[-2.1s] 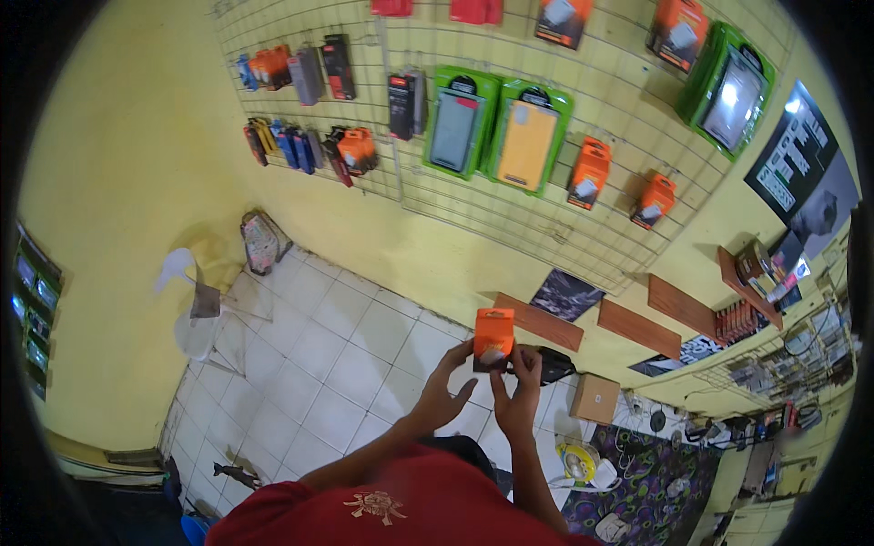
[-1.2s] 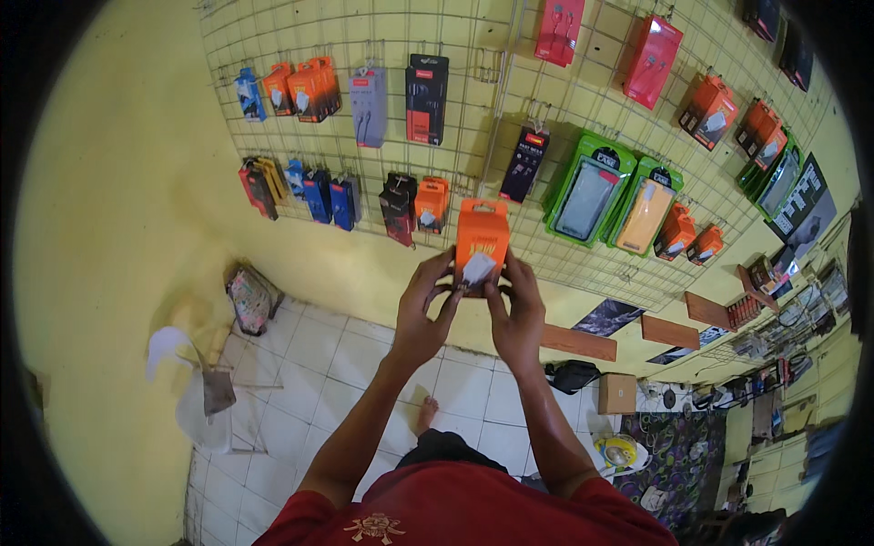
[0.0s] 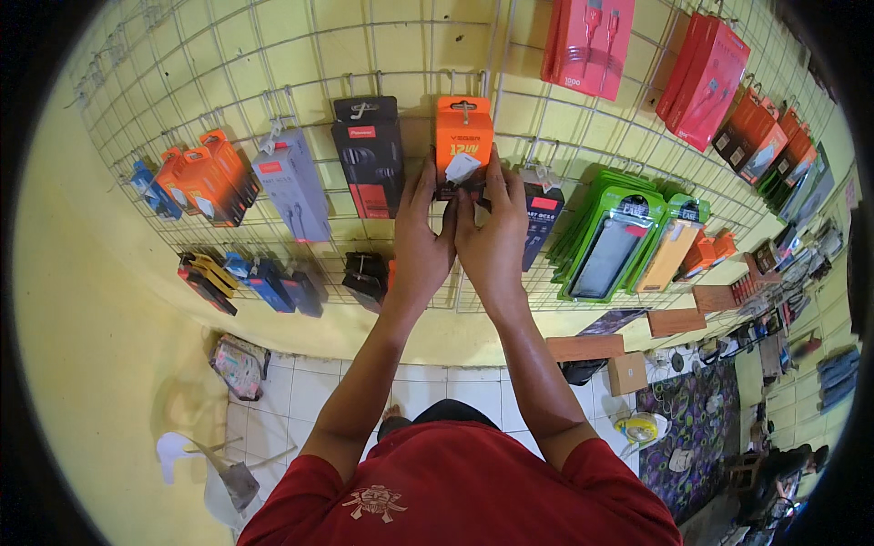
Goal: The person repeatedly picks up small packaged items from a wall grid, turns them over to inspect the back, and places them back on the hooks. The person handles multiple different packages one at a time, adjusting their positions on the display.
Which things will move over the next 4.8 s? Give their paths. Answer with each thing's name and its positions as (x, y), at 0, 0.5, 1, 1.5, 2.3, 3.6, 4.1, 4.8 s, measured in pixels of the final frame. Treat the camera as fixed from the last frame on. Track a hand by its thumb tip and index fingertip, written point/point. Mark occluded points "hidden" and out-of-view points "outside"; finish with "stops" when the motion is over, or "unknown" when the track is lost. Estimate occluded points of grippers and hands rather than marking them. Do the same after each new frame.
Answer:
orange 12W charger box: (720, 250) (720, 250) (720, 250) (720, 250) (720, 250) (741, 282) (677, 401) (499, 494)
left hand: (453, 203)/(433, 157) (445, 351)/(432, 308) (443, 466)/(444, 442) (556, 466)/(564, 446) (652, 372)/(653, 351) (717, 307)/(729, 277) (651, 433)/(656, 404) (490, 512)/(477, 490)
right hand: (471, 194)/(496, 147) (473, 345)/(493, 304) (522, 462)/(532, 440) (619, 472)/(628, 455) (692, 362)/(696, 344) (734, 301)/(743, 275) (672, 415)/(676, 386) (513, 494)/(509, 465)

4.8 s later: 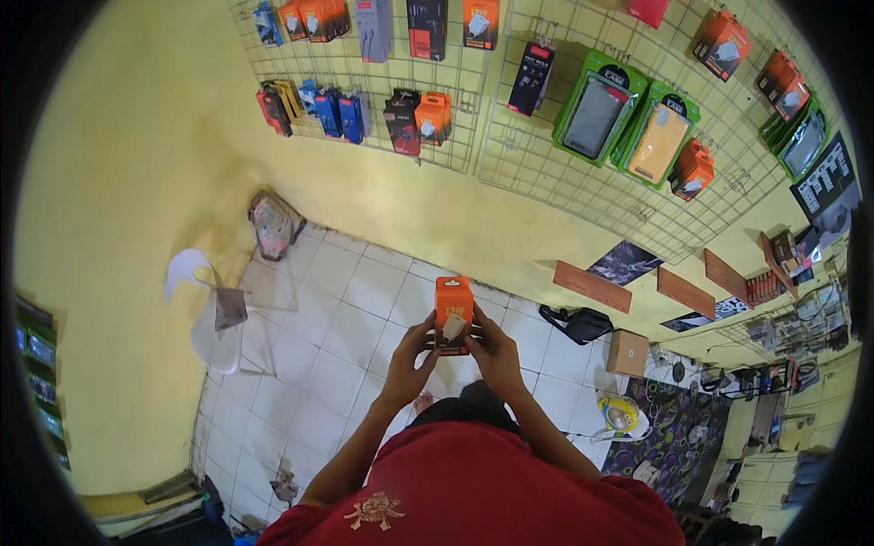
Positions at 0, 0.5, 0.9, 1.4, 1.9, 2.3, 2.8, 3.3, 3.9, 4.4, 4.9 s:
orange 12W charger box: (453, 315) (460, 160) (469, 27) (475, 22) stops
orange 12W charger box: (694, 171) (694, 171) (694, 171) (694, 171) (694, 171) (694, 171) (694, 171) (694, 171) (697, 175) (708, 183) (614, 281)
left hand: (439, 351)/(435, 310) (440, 202)/(441, 162) (449, 68)/(446, 32) (455, 61)/(454, 27) (452, 131)/(447, 96) (457, 282)/(473, 261) (532, 318)/(545, 297) (631, 280)/(639, 249) (680, 211)/(682, 167) (695, 223)/(696, 172) (602, 316)/(593, 278)
right hand: (468, 340)/(475, 302) (472, 196)/(484, 161) (482, 59)/(497, 28) (486, 61)/(496, 29) (474, 149)/(498, 119) (487, 315)/(512, 299) (559, 351)/(580, 335) (653, 277)/(671, 258) (683, 198)/(698, 180) (695, 211)/(701, 191) (612, 299)/(606, 272)

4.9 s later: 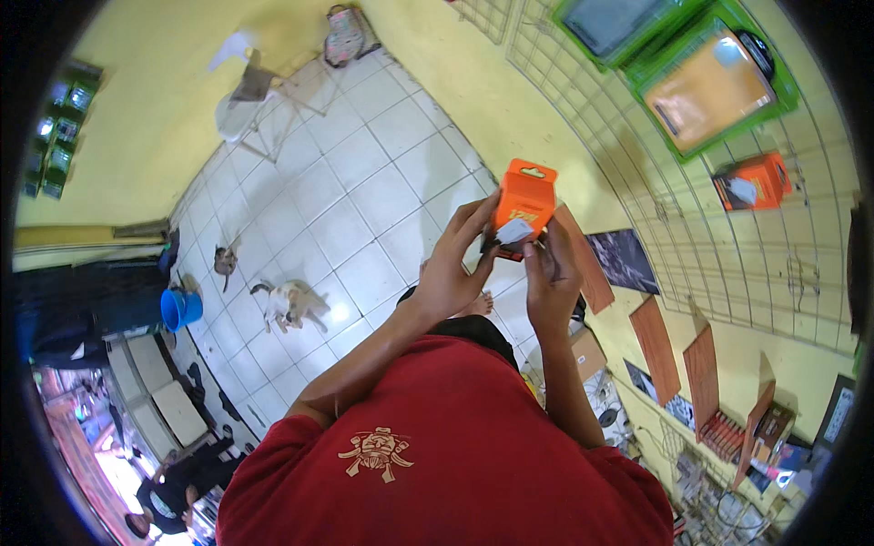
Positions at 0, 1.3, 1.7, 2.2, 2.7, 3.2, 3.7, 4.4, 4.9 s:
orange 12W charger box: (520, 210) outside outside outside stops
orange 12W charger box: (752, 183) (752, 183) (752, 183) (752, 183) (752, 183) (752, 183) (752, 183) (755, 202) (597, 196)
left hand: (496, 252)/(500, 190) (409, 26)/outside (457, 26)/outside (467, 37)/(483, 0) (439, 93)/(466, 66) (458, 181)/(497, 157) (669, 234)/(707, 177) (696, 244)/(735, 180) (535, 246)/(564, 173)
right hand: (529, 246)/(545, 210) (437, 28)/(459, 8) (486, 17)/(504, 0) (498, 20)/(514, 4) (471, 136)/(498, 127) (502, 242)/(533, 242) (678, 236)/(712, 240) (694, 231)/(739, 225) (556, 243)/(598, 219)

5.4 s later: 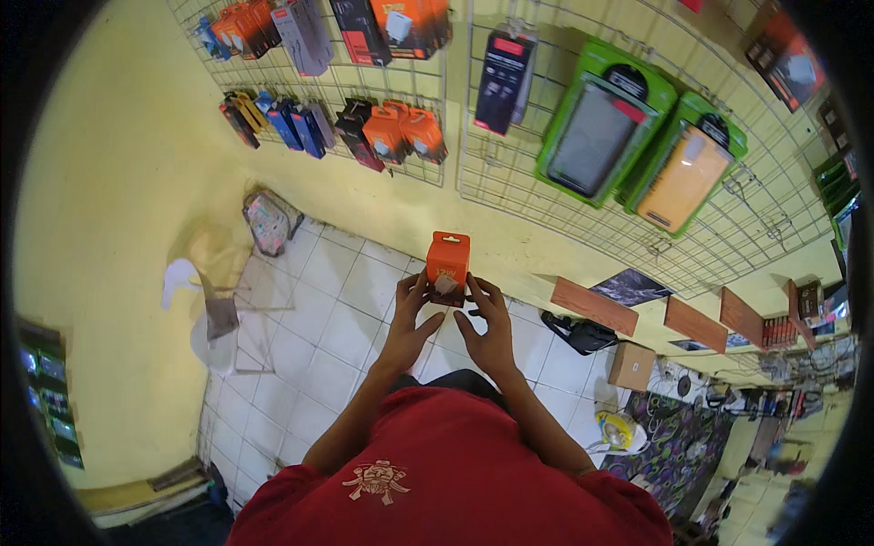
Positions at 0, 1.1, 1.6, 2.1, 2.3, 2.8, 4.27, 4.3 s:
orange 12W charger box: (447, 268) (416, 145) stops
orange 12W charger box: hidden hidden hidden hidden hidden (742, 37) (422, 289) (404, 293)
left hand: (442, 318)/(427, 265) (415, 202)/(410, 168) (437, 250)/(449, 224) (539, 316)/(551, 290) (572, 320)/(583, 288) (582, 294)/(590, 259) (419, 339)/(402, 288) (401, 346)/(385, 298)
right hand: (459, 314)/(470, 273) (425, 202)/(450, 169) (471, 265)/(498, 239) (591, 331)/(615, 311) (626, 327)/(645, 308) (652, 301)/(672, 272) (443, 341)/(458, 297) (422, 348)/(434, 306)

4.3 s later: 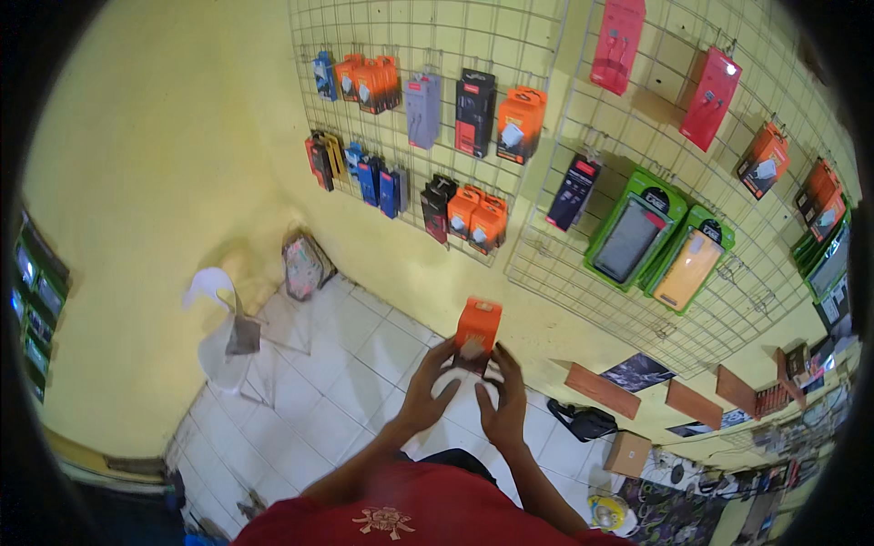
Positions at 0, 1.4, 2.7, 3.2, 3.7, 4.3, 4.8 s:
orange 12W charger box: (475, 336) outside outside outside outside hidden hidden
orange 12W charger box: (763, 161) (763, 161) (760, 153) (761, 141) (717, 78) outside outside
left hand: (462, 381)/(458, 338) (507, 18)/outside (751, 181)/(746, 145) (752, 158)/(743, 121) (683, 102)/(673, 38) (501, 6)/outside (512, 4)/outside
right hand: (483, 383)/(501, 347) (514, 26)/outside (751, 175)/(762, 169) (764, 171)/(774, 150) (721, 114)/(730, 76) (532, 5)/outside (540, 4)/outside

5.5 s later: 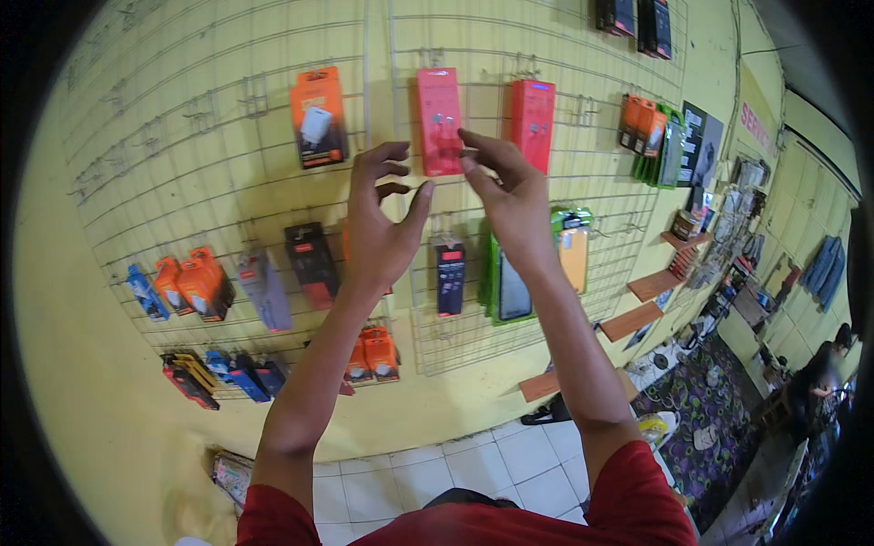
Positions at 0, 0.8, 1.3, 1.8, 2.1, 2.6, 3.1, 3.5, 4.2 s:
pink cable package: (534, 124) (523, 118) (478, 86) (245, 166) (256, 156) (258, 162) (266, 159) (274, 151) (259, 156)
left hand: (428, 184)/(406, 144) (518, 158)/(503, 121) (468, 148)/(437, 91) (242, 220)/(222, 179) (254, 203)/(241, 167) (260, 208)/(245, 172) (269, 201)/(258, 169) (273, 197)/(255, 167) (448, 164)/(426, 127)
right hand: (466, 160)/(467, 131) (529, 148)/(533, 124) (492, 141)/(490, 92) (270, 209)/(276, 155) (276, 194)/(285, 149) (282, 198)/(289, 155) (287, 191)/(294, 154) (297, 197)/(303, 162) (449, 160)/(456, 129)

